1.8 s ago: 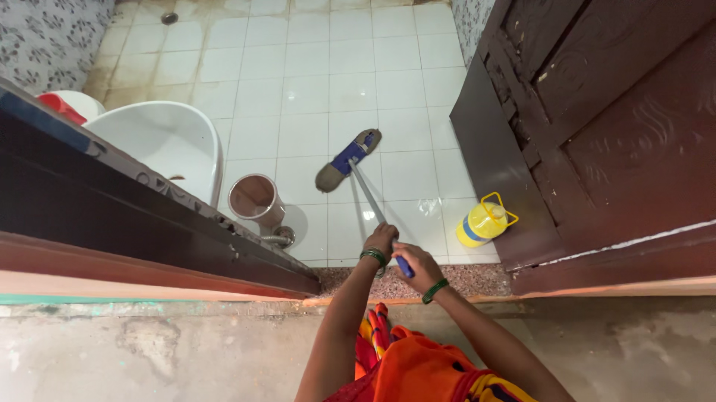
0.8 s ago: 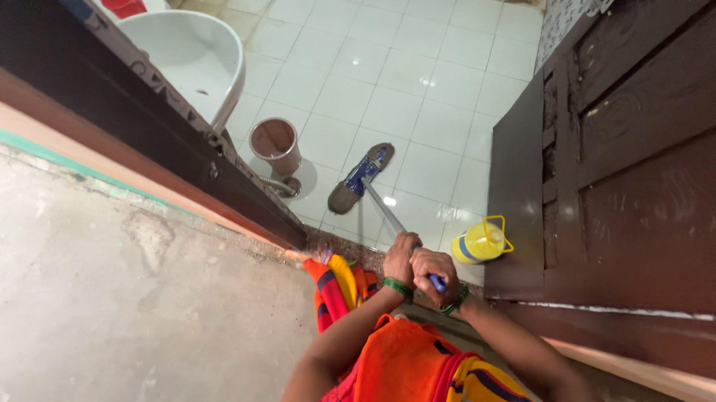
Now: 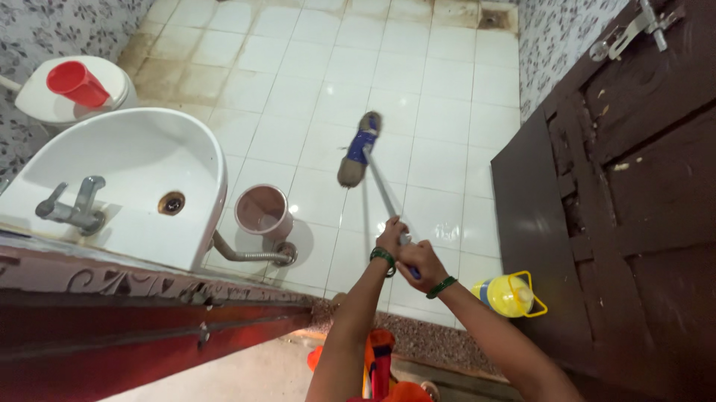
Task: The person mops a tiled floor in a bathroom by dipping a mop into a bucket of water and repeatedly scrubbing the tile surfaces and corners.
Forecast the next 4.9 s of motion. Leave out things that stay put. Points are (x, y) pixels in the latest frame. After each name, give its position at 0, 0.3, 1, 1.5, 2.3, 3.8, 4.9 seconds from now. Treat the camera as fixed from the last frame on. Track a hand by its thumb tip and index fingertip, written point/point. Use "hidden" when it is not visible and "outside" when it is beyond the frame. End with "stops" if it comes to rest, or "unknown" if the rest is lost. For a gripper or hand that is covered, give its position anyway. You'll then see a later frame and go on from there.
flat mop with blue head and grey handle: (377, 178) (419, 204) (490, 344) (421, 209) (414, 285) (458, 286) outside
left hand: (408, 237)/(407, 231) (448, 277)/(446, 268) outside/(548, 399) (456, 286)/(452, 280) (499, 338)/(490, 331) (532, 350)/(524, 333) outside
right hand: (400, 268)/(400, 268) (444, 306)/(446, 304) outside (455, 314)/(455, 314) outside (597, 394)/(579, 394) outside

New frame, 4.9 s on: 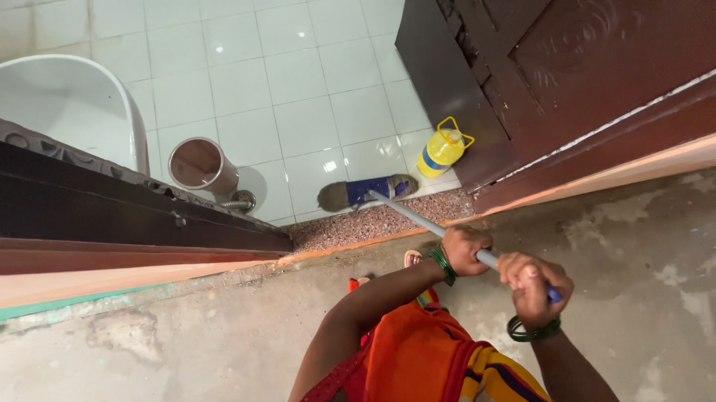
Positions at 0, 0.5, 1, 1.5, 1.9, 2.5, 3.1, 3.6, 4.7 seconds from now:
flat mop with blue head and grey handle: (398, 208) (376, 135) (374, 118) (380, 136) (375, 54) outside (368, 8) (360, 120) (408, 116)
left hand: (498, 256)/(482, 252) (439, 209)/(429, 203) (424, 188)/(418, 184) (443, 205)/(439, 197) (433, 120)/(425, 119) (398, 15)/(399, 6) (397, 70)/(398, 66) (413, 197)/(412, 184) (463, 187)/(460, 181)
right hand: (533, 266)/(522, 284) (439, 209)/(435, 221) (421, 185)/(419, 198) (450, 197)/(445, 212) (439, 96)/(436, 113) outside/(395, 4) (393, 58)/(392, 65) (404, 190)/(405, 197) (472, 191)/(474, 191)

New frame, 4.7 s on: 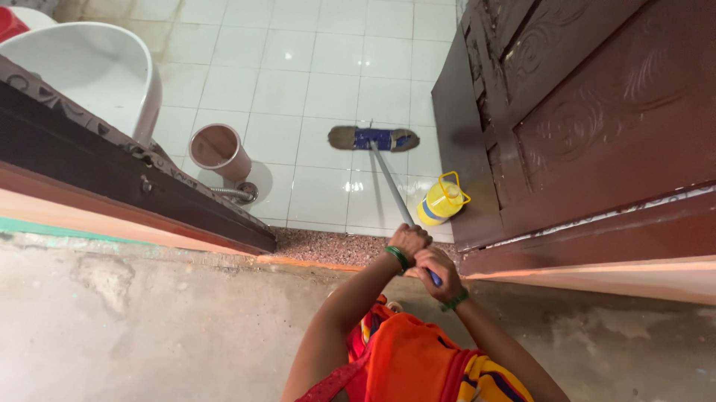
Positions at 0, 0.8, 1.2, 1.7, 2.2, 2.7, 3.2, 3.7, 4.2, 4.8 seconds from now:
flat mop with blue head and grey handle: (385, 170) (336, 144) (309, 107) (308, 136) (317, 183) (288, 124) (293, 132) (320, 193) (304, 162) (291, 121)
left hand: (424, 253)/(424, 245) (387, 223)/(386, 218) (336, 177)/(339, 173) (371, 212)/(371, 206) (396, 253)/(397, 238) (331, 195)/(330, 192) (339, 208)/(340, 205) (397, 233)/(393, 232) (366, 226)/(361, 217) (324, 201)/(324, 199)
right hand: (418, 266)/(421, 266) (375, 227)/(374, 231) (305, 171)/(309, 172) (350, 215)/(356, 222) (381, 260)/(383, 269) (306, 198)/(307, 197) (318, 224)/(321, 223) (391, 259)/(385, 243) (348, 236)/(347, 226) (298, 219)/(306, 214)

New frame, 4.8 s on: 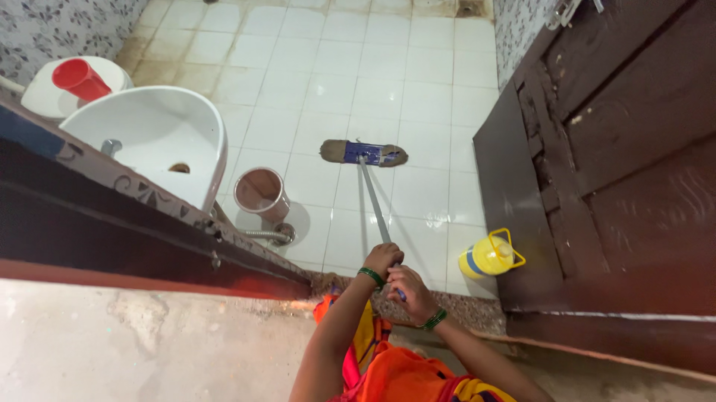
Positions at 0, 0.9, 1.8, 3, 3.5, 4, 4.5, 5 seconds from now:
flat mop with blue head and grey handle: (369, 184) (456, 270) (407, 198) (357, 205) (348, 195) (365, 255) (321, 220) (321, 205)
left hand: (398, 265)/(398, 262) (547, 352)/(544, 332) (424, 288)/(429, 283) (400, 273)/(398, 271) (389, 281)/(391, 276) (445, 316)/(439, 304) (367, 290)/(365, 287) (360, 289)/(362, 285)
right hand: (388, 296)/(394, 289) (593, 373)/(577, 371) (417, 320)/(425, 315) (383, 299)/(383, 296) (380, 310)/(384, 306) (443, 349)/(443, 348) (345, 316)/(349, 316) (343, 313)/(347, 316)

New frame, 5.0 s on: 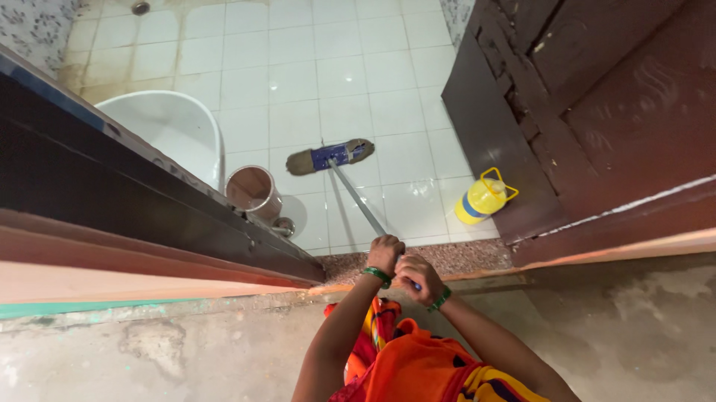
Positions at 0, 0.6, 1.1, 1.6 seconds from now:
flat mop with blue head and grey handle: (347, 184) (454, 264) (418, 212) (378, 150)
left hand: (400, 258)/(401, 253) (543, 320)/(517, 298) (475, 282)/(465, 273) (411, 228)/(411, 227)
right hand: (399, 278)/(403, 280) (559, 343)/(546, 341) (477, 297)/(471, 301) (398, 248)/(400, 245)

